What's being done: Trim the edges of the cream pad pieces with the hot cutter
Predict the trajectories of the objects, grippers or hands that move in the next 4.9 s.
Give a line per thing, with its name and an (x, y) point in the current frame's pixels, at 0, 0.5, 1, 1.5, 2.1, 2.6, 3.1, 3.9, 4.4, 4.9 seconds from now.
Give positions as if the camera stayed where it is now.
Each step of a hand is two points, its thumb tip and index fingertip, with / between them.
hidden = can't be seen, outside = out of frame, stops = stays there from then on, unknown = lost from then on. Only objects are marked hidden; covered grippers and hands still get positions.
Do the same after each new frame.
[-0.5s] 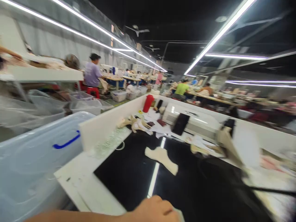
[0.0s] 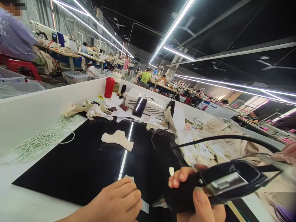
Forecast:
black corded hot cutter: (215, 186) (210, 187) (214, 193) (195, 180) (160, 164) (151, 164) (150, 164) (151, 171) (177, 155) (170, 158)
black pad with grey fabric edge: (136, 197) (127, 192) (126, 193) (119, 195) (105, 199) (99, 200) (96, 203) (95, 205) (112, 192) (119, 189)
left hand: (144, 215)/(142, 203) (147, 218)/(145, 209) (145, 218)/(146, 209) (106, 204)/(117, 187) (103, 202)/(107, 195) (96, 198)/(101, 197) (93, 194)/(100, 197) (94, 190)/(101, 195) (114, 190)/(125, 181) (116, 216)/(132, 182)
right hand: (197, 182)/(197, 168) (190, 181)/(192, 169) (195, 191)/(194, 173) (179, 181)/(177, 161) (144, 165)/(149, 151) (135, 166)/(142, 150) (133, 165)/(140, 152) (132, 171)/(138, 156) (160, 152)/(172, 140) (153, 155)/(162, 146)

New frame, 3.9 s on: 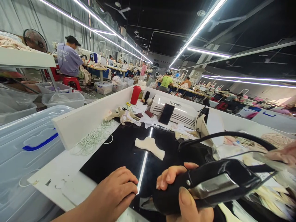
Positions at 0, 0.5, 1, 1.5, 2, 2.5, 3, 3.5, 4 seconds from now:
black corded hot cutter: (206, 188) (238, 176) (224, 177) (221, 176) (223, 182) (219, 189) (247, 186) (226, 177) (219, 176)
black pad with grey fabric edge: (133, 207) (147, 198) (153, 197) (152, 196) (151, 198) (150, 198) (147, 192) (150, 188) (149, 191)
left hand: (131, 191)/(137, 198) (148, 196)/(160, 190) outside/(166, 193) outside/(169, 193) outside/(167, 193) outside/(170, 191) (143, 182)/(144, 187) (153, 212)/(162, 188) (149, 219)/(165, 190)
right hand: (184, 183)/(184, 168) (214, 169)/(224, 156) (201, 169)/(208, 160) (199, 169)/(206, 161) (201, 176)/(204, 165) (200, 183)/(200, 168) (220, 173)/(227, 167) (202, 168)/(213, 161) (198, 167)/(208, 162)

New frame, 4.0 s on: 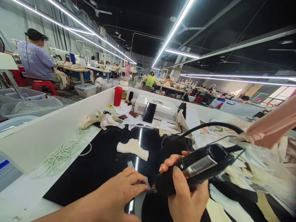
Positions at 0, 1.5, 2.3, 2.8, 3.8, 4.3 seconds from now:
black corded hot cutter: (193, 169) (219, 190) (225, 197) (222, 194) (222, 195) hidden
black pad with grey fabric edge: (135, 197) (139, 201) (140, 211) (140, 210) (143, 208) (143, 209)
left hand: outside/(151, 193) (137, 194)/(143, 190) outside/(156, 219) outside/(156, 215) outside/(155, 215) outside/(155, 215)
right hand: (175, 164)/(184, 157) (194, 185)/(198, 170) (198, 190)/(200, 174) (192, 184)/(198, 172) (194, 188)/(197, 172) unknown

